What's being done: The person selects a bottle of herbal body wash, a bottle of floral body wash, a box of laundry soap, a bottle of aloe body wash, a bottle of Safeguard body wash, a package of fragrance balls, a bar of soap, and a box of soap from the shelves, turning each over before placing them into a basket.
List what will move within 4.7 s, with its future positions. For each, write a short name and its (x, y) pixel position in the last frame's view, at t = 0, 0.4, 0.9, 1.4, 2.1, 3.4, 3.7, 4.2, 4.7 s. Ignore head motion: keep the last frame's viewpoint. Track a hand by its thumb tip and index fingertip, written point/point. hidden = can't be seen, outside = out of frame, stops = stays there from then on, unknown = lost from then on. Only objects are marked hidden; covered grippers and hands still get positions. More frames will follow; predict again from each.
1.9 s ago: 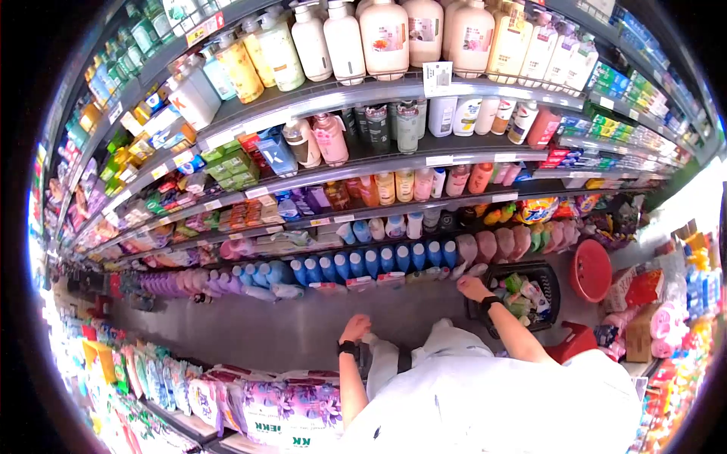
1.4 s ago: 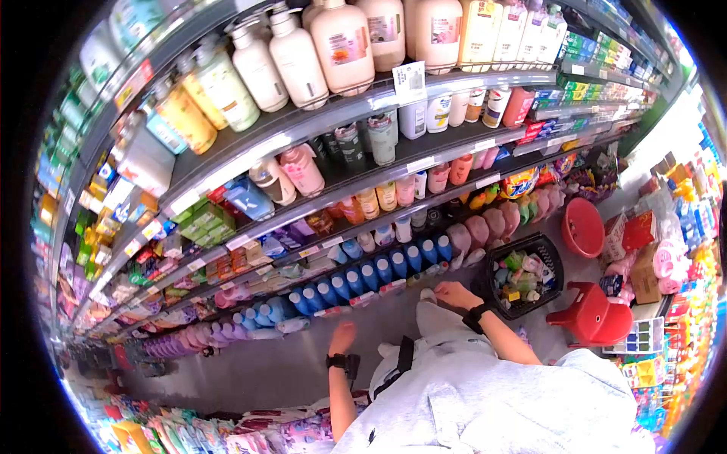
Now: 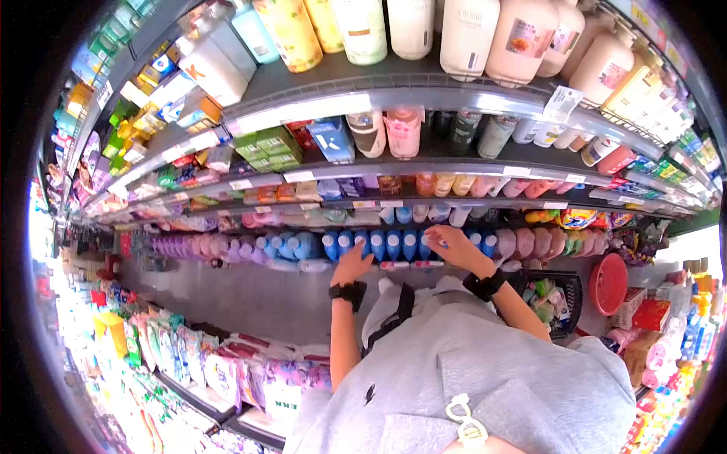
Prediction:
orange and blue KCS soap box: (204, 117) (204, 117) (204, 117) (204, 117) (204, 117) (204, 117) (204, 117) (197, 111) (179, 163)
left hand: (373, 257)/(363, 242) (337, 257)/(333, 242) (334, 102)/(317, 79) (347, 114)/(316, 81) (337, 108)/(313, 79) (234, 141)/(213, 117) (175, 138)/(158, 127) (190, 132)/(172, 122) (159, 180)/(142, 162)
right hand: (430, 243)/(430, 232) (383, 109)/(386, 79) (375, 115)/(385, 72) (395, 99)/(385, 70) (383, 103)/(374, 69) (311, 119)/(302, 85) (190, 142)/(190, 114) (187, 132)/(187, 108) (166, 176)/(174, 148)

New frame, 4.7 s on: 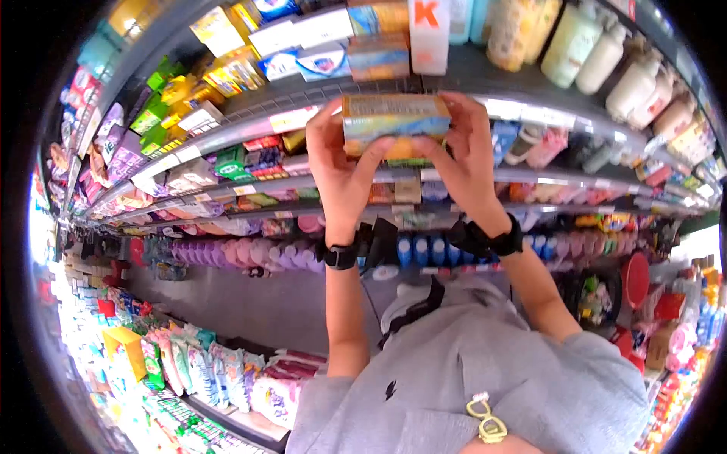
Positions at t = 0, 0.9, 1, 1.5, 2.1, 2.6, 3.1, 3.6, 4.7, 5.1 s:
orange and blue KCS soap box: (396, 125) (557, 278) (588, 299) (642, 336) (676, 302) (687, 308) (689, 306) (688, 317) stops
left hand: (390, 139)/(344, 98) (556, 316)/(569, 252) (587, 333)/(604, 276) (642, 352)/(660, 323) (681, 309)/(688, 297) (693, 312)/(698, 304) (701, 297)/(694, 296) (697, 308)/(693, 307) (702, 311)/(701, 310) (700, 315)/(701, 315)
right hand: (420, 136)/(445, 98) (597, 290)/(596, 269) (622, 312)/(622, 292) (656, 348)/(653, 339) (682, 315)/(678, 304) (695, 316)/(694, 310) (699, 319)/(693, 313) (700, 323)/(697, 318) (694, 329)/(701, 328) (692, 333)/(699, 332)

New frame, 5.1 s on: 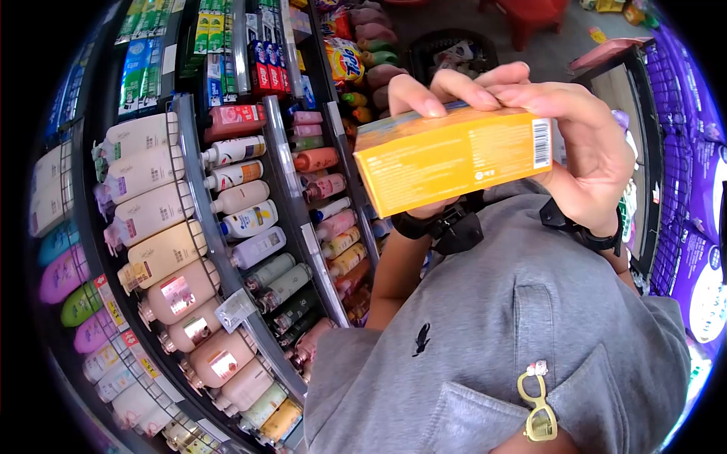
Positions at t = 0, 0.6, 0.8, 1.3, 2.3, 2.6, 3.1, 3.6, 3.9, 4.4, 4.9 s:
orange and blue KCS soap box: (454, 158) (457, 170) (443, 178) (416, 176) (444, 109) (470, 82) (463, 63) (485, 109) (424, 107) (387, 109) (417, 3)
left hand: (433, 176)/(435, 112) (458, 178)/(445, 119) (466, 192)/(431, 129) (394, 181)/(403, 124) (452, 133)/(367, 71) (440, 105)/(377, 57) (462, 126)/(442, 48) (459, 138)/(440, 64) (436, 166)/(369, 74) (410, 158)/(387, 92) (401, 28)/(376, 11)
right hand: (525, 156)/(531, 103) (527, 169)/(541, 117) (520, 173)/(531, 121) (503, 169)/(504, 112) (480, 119)/(491, 61) (485, 123)/(550, 83) (492, 123)/(557, 50) (492, 145)/(509, 81) (464, 181)/(475, 98) (427, 133)/(456, 66) outside

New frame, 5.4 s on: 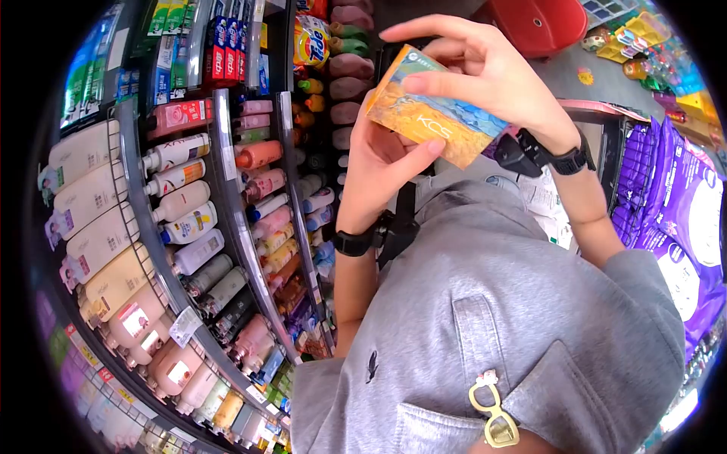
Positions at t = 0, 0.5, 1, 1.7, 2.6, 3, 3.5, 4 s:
orange and blue KCS soap box: (437, 108) (380, 152) (385, 191) (407, 108) (443, 107) (441, 108) (441, 108) hidden
left hand: (437, 142)/(406, 86) (426, 183)/(345, 132) (422, 214)/(340, 160) (389, 110)/(386, 109) (440, 117)/(432, 111) (426, 142)/(428, 140) (381, 266)/(380, 265) (413, 315)/(415, 313)
right hand: (421, 85)/(400, 49) (430, 112)/(409, 65) (432, 160)/(416, 116) (425, 98)/(422, 101) (449, 110)/(453, 110) (453, 151)/(449, 147) (470, 187)/(470, 180) (412, 177)/(417, 176)

